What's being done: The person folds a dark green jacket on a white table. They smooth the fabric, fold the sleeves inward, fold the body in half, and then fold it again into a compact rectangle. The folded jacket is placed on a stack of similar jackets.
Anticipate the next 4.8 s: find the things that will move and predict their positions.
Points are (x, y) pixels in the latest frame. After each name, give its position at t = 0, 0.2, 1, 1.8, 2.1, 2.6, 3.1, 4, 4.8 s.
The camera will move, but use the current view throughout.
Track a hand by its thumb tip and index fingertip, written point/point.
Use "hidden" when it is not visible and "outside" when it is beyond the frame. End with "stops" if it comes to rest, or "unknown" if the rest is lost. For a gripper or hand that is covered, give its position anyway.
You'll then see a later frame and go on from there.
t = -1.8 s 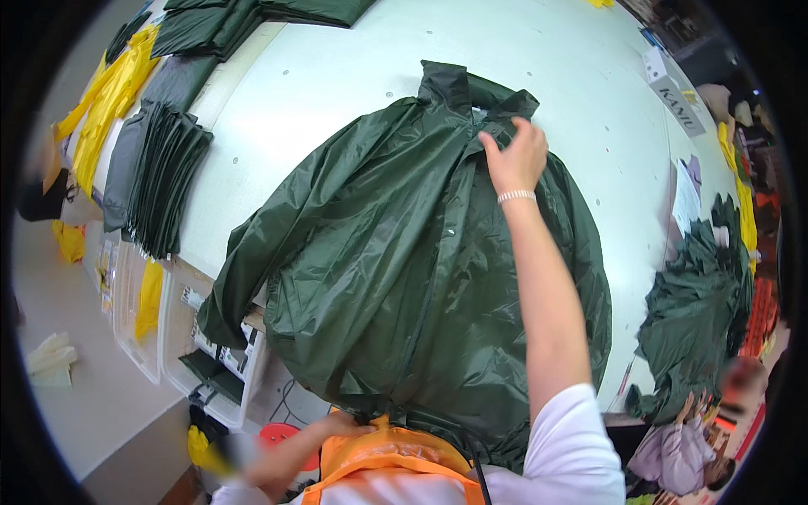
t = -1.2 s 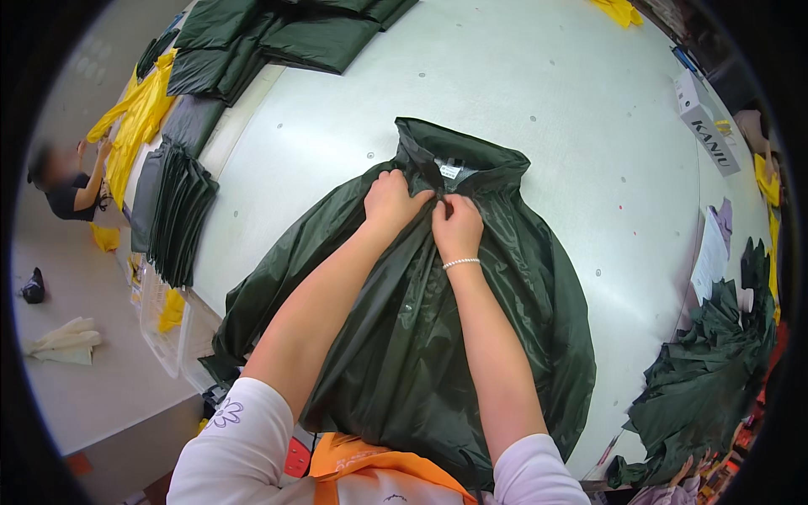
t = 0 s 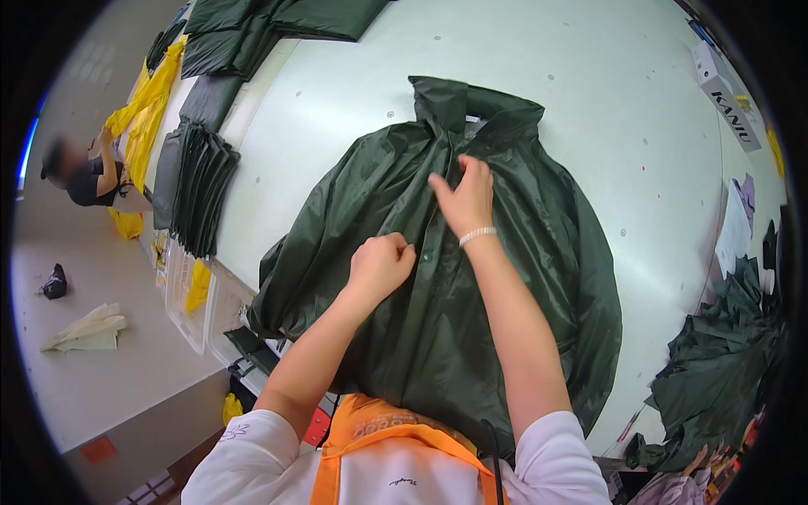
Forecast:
dark green jacket: (436, 271) (427, 277) (425, 281) (420, 266) (438, 257) (450, 254) (454, 248) (439, 251) (444, 274)
left hand: (414, 250)/(400, 252) (408, 253)/(385, 254) (419, 245)/(411, 259) (324, 281)/(305, 234) (359, 212)/(349, 165) (435, 285)/(412, 275) (435, 272)/(425, 283) (380, 365)/(383, 365) (393, 380)/(395, 377)
right hand: (435, 179)/(459, 161) (416, 266)/(433, 240) (420, 259)/(428, 256) (472, 347)/(508, 335) (527, 294)/(564, 283) (433, 310)/(452, 299) (438, 286)/(442, 280) (426, 337)/(439, 313) (403, 387)/(405, 384)

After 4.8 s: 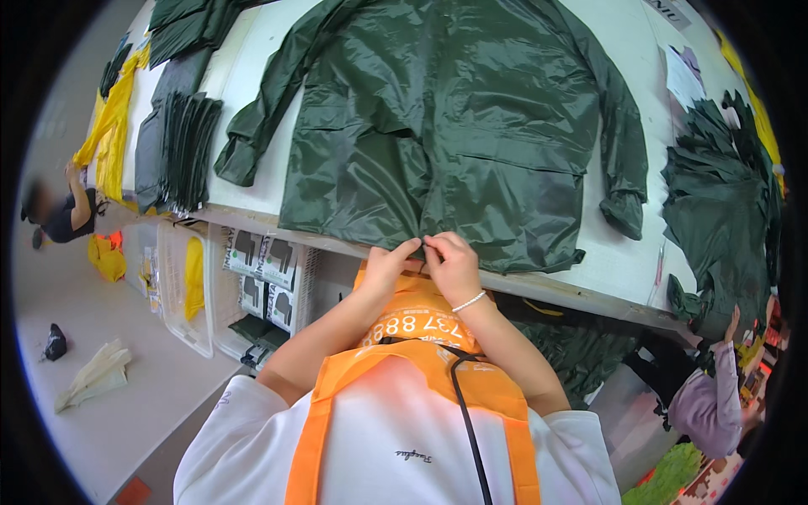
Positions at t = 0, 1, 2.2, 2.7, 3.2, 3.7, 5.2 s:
dark green jacket: (436, 114) (410, 124) (634, 139) (394, 129) (392, 124) (435, 122) (406, 97)
left hand: (416, 241)/(417, 241) (473, 111)/(437, 97) (205, 460)/(159, 433) (306, 223)/(263, 183) (202, 161)/(185, 160) (342, 10)/(328, 25) (296, 118)/(276, 99)
right hand: (428, 245)/(429, 240) (464, 174)/(459, 150) unknown

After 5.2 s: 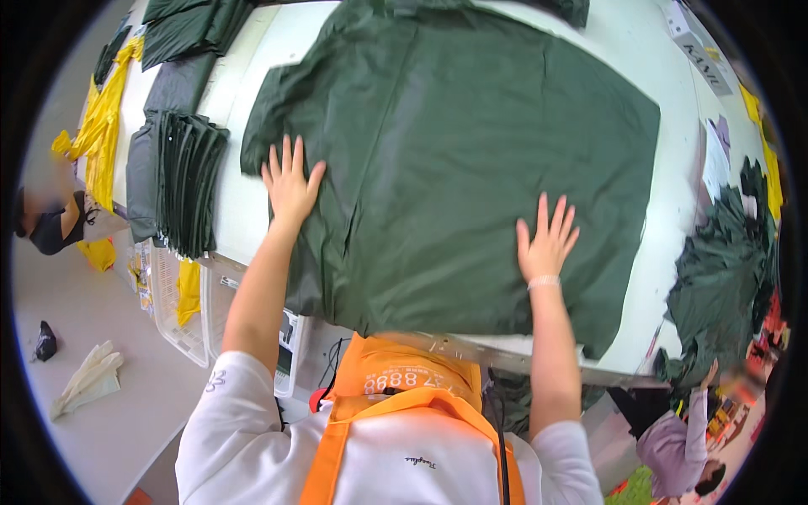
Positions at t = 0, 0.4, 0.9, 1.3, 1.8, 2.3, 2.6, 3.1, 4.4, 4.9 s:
dark green jacket: (454, 170) (471, 151) (514, 194) (485, 177) (467, 204) (482, 228) (486, 171) (468, 208) (507, 212) (535, 217)
left hand: (320, 168)/(296, 142) (347, 221)/(325, 186) (334, 214)/(311, 181) (281, 239)/(251, 224) (291, 296)/(297, 303) (147, 182)/(195, 176) (278, 201)/(274, 193) (282, 240)/(274, 244) (449, 255)/(462, 223) (469, 256)/(478, 202)
right hand: (520, 227)/(545, 200) (603, 317)/(612, 309) (651, 338)/(645, 339) (611, 334)/(612, 333) (556, 375)/(565, 358) (675, 283)/(676, 276) (649, 282)/(638, 278) (632, 295)/(635, 298) (600, 297)/(599, 310) (643, 302)/(649, 302)

